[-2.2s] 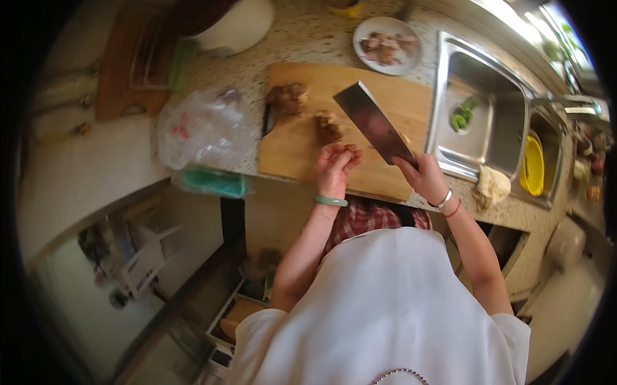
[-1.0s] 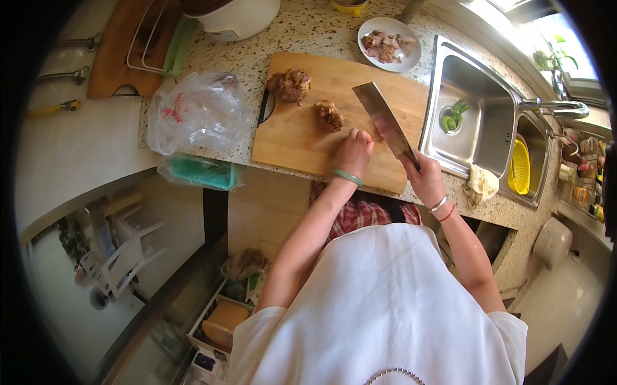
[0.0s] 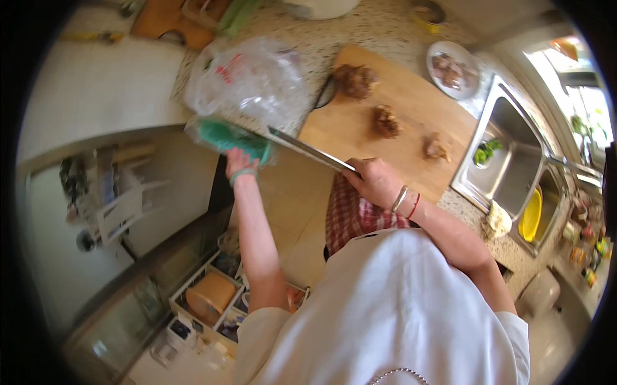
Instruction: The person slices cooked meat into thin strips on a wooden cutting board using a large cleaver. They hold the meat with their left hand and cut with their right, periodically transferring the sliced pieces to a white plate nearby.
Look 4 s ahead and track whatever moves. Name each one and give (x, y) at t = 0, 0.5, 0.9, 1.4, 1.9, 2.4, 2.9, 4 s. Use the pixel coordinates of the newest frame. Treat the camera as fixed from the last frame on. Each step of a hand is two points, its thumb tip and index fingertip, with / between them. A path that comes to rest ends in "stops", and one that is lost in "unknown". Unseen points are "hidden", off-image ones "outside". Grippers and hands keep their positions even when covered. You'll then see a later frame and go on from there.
large steel cleaver: (310, 152) (473, 154) (458, 165) (442, 161) (429, 162) (423, 153) (417, 134) (432, 149)
small piece of cooked meat: (437, 147) (434, 147) (433, 140) (427, 140) (431, 142) (431, 142) (434, 143) (415, 143)
left hand: (224, 148)/(233, 146) (430, 162)/(440, 155) (425, 151)/(429, 149) (418, 155)/(432, 148) (426, 152)/(432, 144) (426, 151)/(431, 142) (430, 151)/(434, 140) (420, 150)/(421, 144)
right hand: (347, 173)/(350, 171) (464, 190)/(460, 194) (457, 200)/(456, 196) (452, 197)/(456, 184) (442, 205)/(446, 189) (441, 194)/(443, 180) (434, 172)/(439, 162) (450, 185)/(451, 180)

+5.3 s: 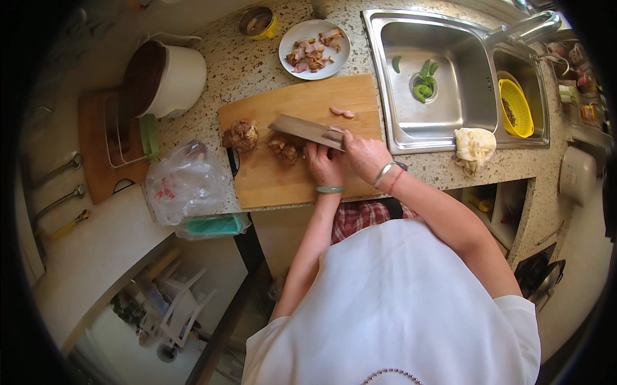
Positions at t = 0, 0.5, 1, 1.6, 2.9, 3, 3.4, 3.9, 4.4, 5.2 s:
large steel cleaver: (309, 132) (336, 137) (336, 142) (305, 133) (333, 145) (332, 145) (314, 135) (328, 140) (340, 135) (320, 139)
left hand: (336, 143)/(329, 134) (336, 146)/(332, 141) (334, 146)/(330, 141) (334, 147)/(332, 147) (332, 148)/(329, 142) (332, 148)/(328, 142) (333, 149)/(330, 148) stops
right hand: (351, 148)/(352, 142) (378, 157)/(378, 152) (379, 161)/(381, 161) (347, 149)/(350, 148) (373, 168)/(375, 166) (374, 168)/(376, 166) (355, 156)/(358, 154) (369, 157)/(372, 155) (381, 159)/(383, 156) (359, 158)/(362, 157)

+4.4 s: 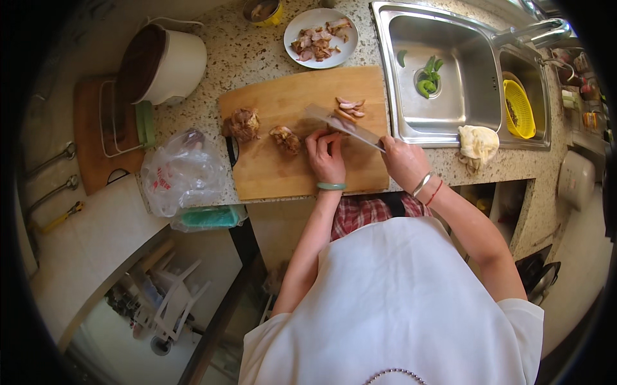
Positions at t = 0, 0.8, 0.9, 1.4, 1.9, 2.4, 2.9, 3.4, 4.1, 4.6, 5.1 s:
large steel cleaver: (343, 127) (322, 130) (314, 129) (346, 126) (341, 144) (333, 140) (312, 129) (339, 133) (328, 138) (304, 125) (331, 124)
right hand: (384, 152)/(387, 149) (362, 151)/(365, 150) (356, 149)/(359, 147) (379, 151)/(383, 149) (381, 170)/(383, 165) (374, 164)/(376, 162) (356, 150)/(359, 148) (380, 158)/(385, 157) (368, 163)/(371, 160) (347, 147)/(350, 145) (369, 148)/(374, 146)

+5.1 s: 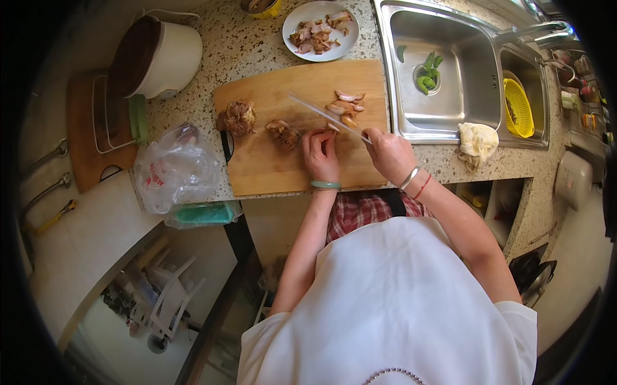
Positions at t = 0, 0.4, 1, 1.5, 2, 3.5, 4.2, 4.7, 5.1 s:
right hand: (368, 143)/(373, 141) (368, 150)/(372, 147) (369, 148)/(373, 148) (367, 150)/(374, 154) (367, 154)/(375, 160) (361, 149)/(370, 154) (366, 144)/(369, 145) (364, 155)/(369, 156) (369, 153)/(374, 155)

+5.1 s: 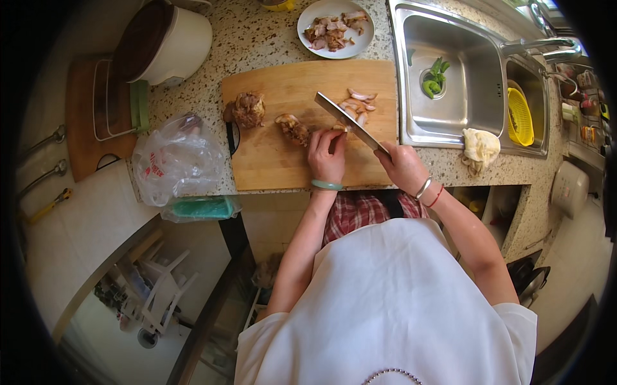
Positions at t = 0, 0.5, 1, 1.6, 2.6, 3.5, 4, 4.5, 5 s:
large steel cleaver: (350, 122) (351, 120) (355, 122) (351, 123) (353, 118) (391, 136) (389, 116) (382, 124) (378, 68)
bunch of thin meat slices: (358, 106) (358, 106) (358, 106) (358, 106) (358, 106) (358, 106) (355, 109) (358, 111) (354, 45)
left hand: (343, 134)/(338, 132) (346, 132)/(343, 127) (346, 132)/(342, 131) (345, 131)/(340, 132) (336, 136)/(328, 128) (338, 125)/(332, 101) (351, 134)/(338, 92) (352, 128)/(343, 91) (351, 69)/(337, 35)
right hand: (377, 153)/(382, 155) (379, 151)/(383, 153) (385, 153)/(386, 151) (380, 152)/(387, 156) (396, 148)/(393, 128) (416, 162)/(419, 166) (402, 144)/(410, 160) (392, 151)/(399, 167) (385, 97)/(397, 120)

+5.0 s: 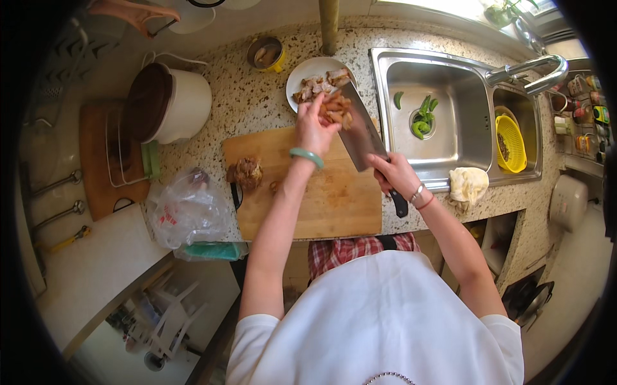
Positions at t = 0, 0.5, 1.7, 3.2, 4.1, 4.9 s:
large steel cleaver: (362, 127) (367, 98) (358, 156) (338, 201) (344, 198) (360, 204)
oblong chunk of cooked meat: (287, 196) (287, 196) (287, 199) (289, 195) (296, 186) (312, 183)
bunch of thin meat slices: (336, 109) (322, 88) stops
left hand: (339, 127)/(323, 94) (323, 109)/(316, 91) (287, 202)/(285, 182) (300, 197)/(294, 182) (302, 188)/(294, 181) (321, 192)/(324, 189)
right hand: (369, 155)/(380, 175) (379, 134)/(379, 145) (376, 190)/(380, 199) (377, 222)/(370, 209) (375, 221)/(370, 214) (394, 230)/(386, 213)

